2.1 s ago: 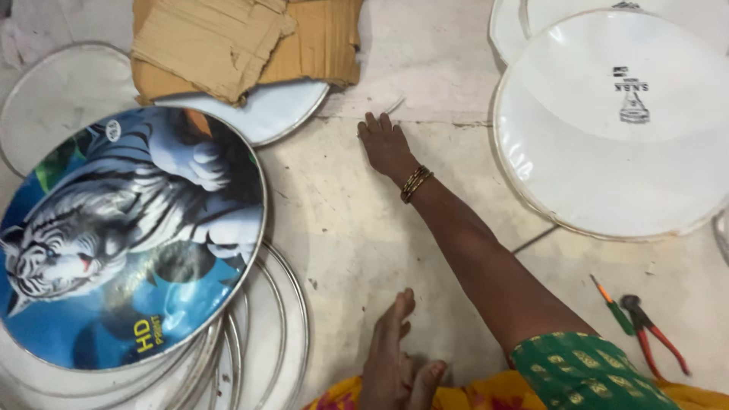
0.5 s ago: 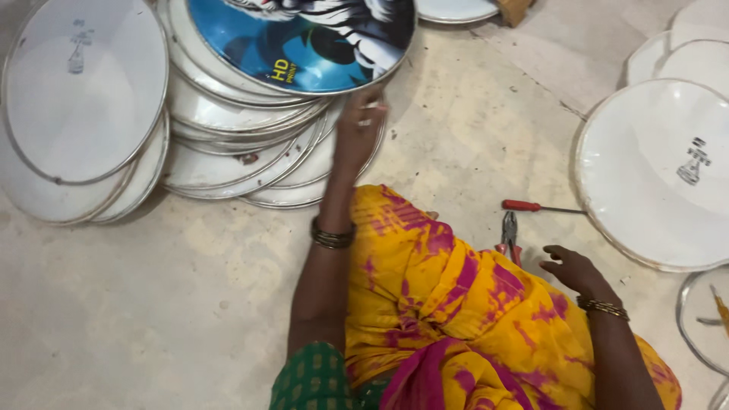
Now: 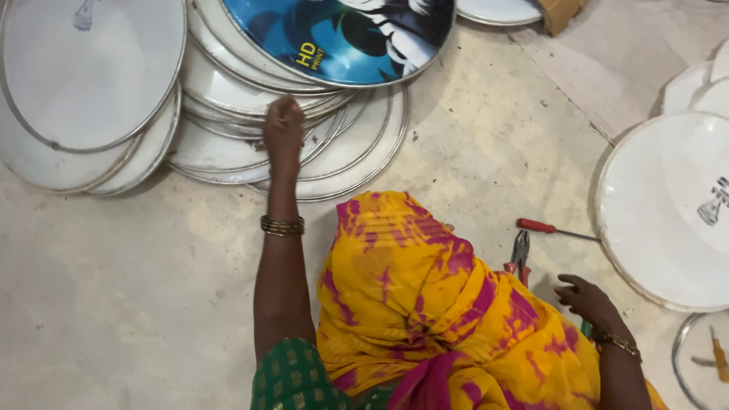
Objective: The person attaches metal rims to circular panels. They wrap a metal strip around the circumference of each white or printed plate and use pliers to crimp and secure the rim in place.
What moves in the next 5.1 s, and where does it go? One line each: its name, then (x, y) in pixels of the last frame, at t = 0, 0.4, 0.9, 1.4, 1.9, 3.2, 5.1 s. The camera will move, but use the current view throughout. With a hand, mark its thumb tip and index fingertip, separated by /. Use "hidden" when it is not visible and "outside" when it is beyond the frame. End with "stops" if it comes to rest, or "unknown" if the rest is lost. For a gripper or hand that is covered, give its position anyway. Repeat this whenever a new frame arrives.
white round panel with metal rim: (91, 55) (91, 55) (126, 83) (355, 9) outside outside outside
left hand: (296, 105)/(287, 96) (168, 95)/(189, 95) (215, 125)/(213, 118) (372, 139)/(371, 142) (449, 198)/(458, 193) (570, 112)/(566, 88) (572, 105)/(541, 74)
right hand: (556, 288)/(560, 277) (567, 294)/(565, 289) (566, 297)/(567, 294) (568, 269)/(566, 260) outside/(689, 236) outside unknown

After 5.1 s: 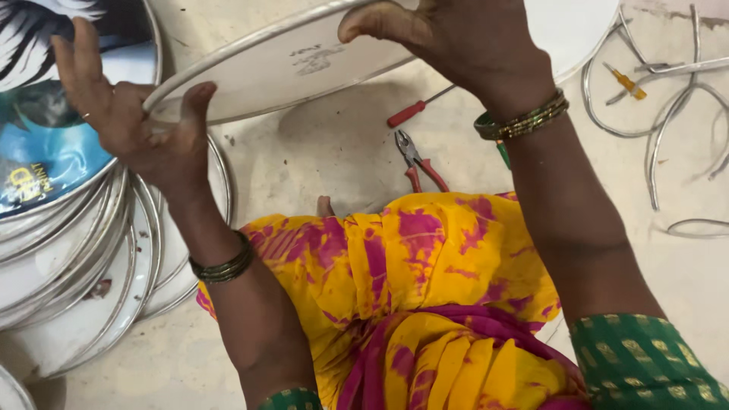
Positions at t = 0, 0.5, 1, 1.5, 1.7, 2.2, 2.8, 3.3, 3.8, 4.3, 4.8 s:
white round panel with metal rim: (313, 63) (223, 53) (208, 66) (170, 70) (167, 79) (175, 100) (172, 109) (179, 107) (143, 80) (316, 36) (526, 188)
red-handled combination pliers: (417, 164) (417, 161) (417, 160) (425, 116) (410, 134) (405, 137) (402, 140) (395, 137) (390, 142) (399, 136) hidden
left hand: (221, 84)/(162, 84) (144, 72)/(149, 92) (112, 66)/(125, 66) (39, 101)/(78, 113) outside/(51, 157) outside/(18, 135) outside/(4, 111) outside/(21, 118) outside/(22, 175) (201, 70)/(179, 27) (540, 251)/(561, 226)

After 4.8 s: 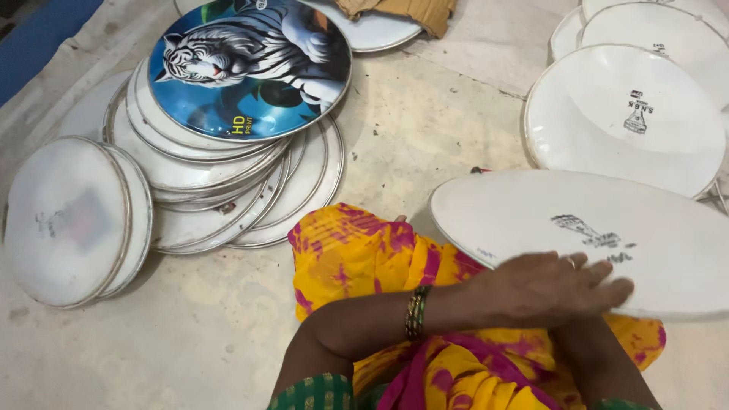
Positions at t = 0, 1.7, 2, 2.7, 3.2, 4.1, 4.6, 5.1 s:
white round panel with metal rim: (592, 243) (351, 24) (431, 74) (458, 62) (535, 19) (602, 97) (412, 16) (410, 81)
red-handled combination pliers: hidden (480, 177) (508, 200) (544, 180) (483, 173) (488, 196) (481, 177) (477, 210)
left hand: (592, 301)/(618, 286) outside (305, 75)/(307, 57) (273, 83)/(266, 80) (438, 65)/(454, 38) (557, 115)/(528, 119) outside (309, 68)/(307, 87)
right hand: (492, 210)/(491, 216) (472, 208)/(482, 201) (495, 238)/(500, 214) (503, 212)/(500, 197) (478, 196)/(481, 203) (478, 199)/(477, 201) (472, 211)/(477, 199) (478, 235)/(467, 198)

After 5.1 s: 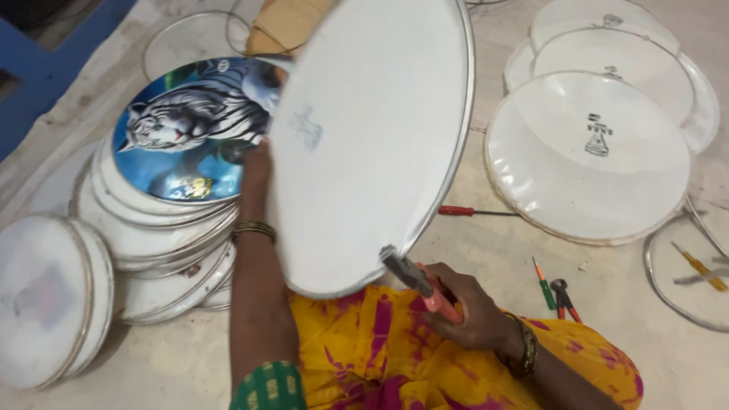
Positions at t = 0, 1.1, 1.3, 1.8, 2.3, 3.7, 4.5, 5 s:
white round panel with metal rim: (370, 137) (336, 101) (332, 105) (592, 322) (414, 92) (410, 118) (572, 275) (344, 90)
red-handled combination pliers: (426, 289) (462, 243) (455, 227) (460, 225) (464, 223) (512, 243) (473, 239) (451, 237)
left hand: (267, 138)/(269, 154) (155, 83)/(184, 96) (131, 58)/(160, 78) (591, 385)/(607, 374) (255, 46)/(246, 27) (228, 124)/(237, 133) (568, 336)/(577, 323) (127, 88)/(139, 79)
right hand: (430, 317)/(414, 276) (451, 265)/(447, 251) (451, 255)/(447, 248) (461, 253)/(461, 255) (453, 255)/(460, 256) (486, 284)/(481, 257) (466, 243)/(469, 243) (449, 285)/(458, 268)

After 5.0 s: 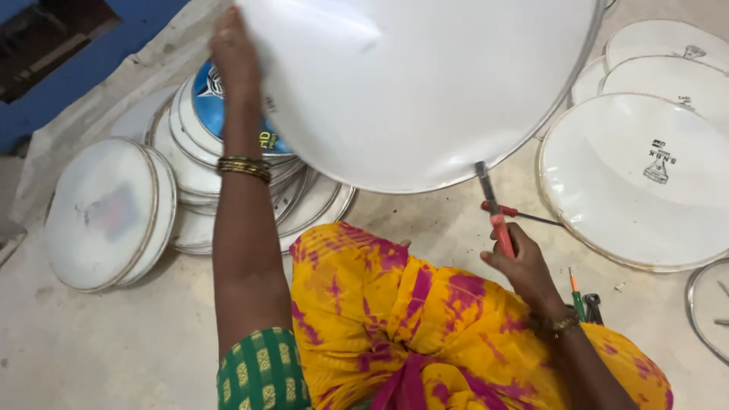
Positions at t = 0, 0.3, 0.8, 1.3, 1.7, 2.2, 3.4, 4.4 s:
white round panel with metal rim: (419, 63) (471, 114) (536, 119) (467, 61) (598, 272) (440, 64) (473, 65) (371, 65)
red-handled combination pliers: (494, 212) (475, 277) (539, 264) (510, 197) (505, 200) (497, 205) (496, 205) (496, 216)
left hand: (237, 21)/(246, 17) (321, 114)/(316, 121) (381, 119)/(376, 133) (352, 53)/(345, 19) (580, 324)/(590, 314) (257, 24)/(249, 10) outside outside/(229, 10)
right hand: (483, 254)/(494, 242) (462, 298)/(459, 249) (496, 278)/(501, 241) (494, 224)/(493, 216) (500, 225)/(500, 224) (482, 245)/(486, 232) (484, 235)/(487, 232) (480, 256)/(494, 240)

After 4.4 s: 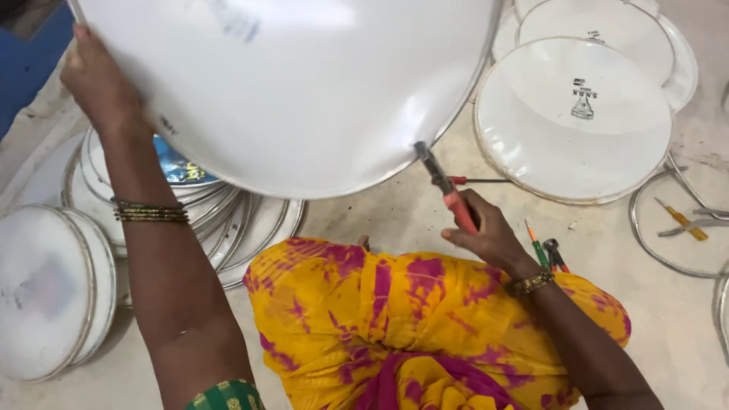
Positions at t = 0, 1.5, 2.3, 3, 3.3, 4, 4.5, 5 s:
white round panel with metal rim: (290, 68) (589, 247) (507, 98) (287, 85) (383, 129) (373, 78) (605, 218) (261, 75)
red-handled combination pliers: (449, 191) hidden (450, 197) (436, 213) (366, 243) (463, 187) (450, 195) (434, 206)
left hand: (81, 36)/(117, 46) (533, 326)/(548, 306) (409, 153)/(403, 147) (176, 114)/(186, 110) (359, 183)/(366, 187) (266, 102)/(265, 107) (550, 282)/(569, 268) (154, 105)/(158, 104)
right hand: (443, 234)/(453, 215) (452, 196)/(447, 194) (443, 216)/(447, 217) (431, 249)/(426, 202) (380, 268)/(371, 217) (461, 215)/(466, 220) (469, 211)/(473, 219) (436, 243)/(439, 219)

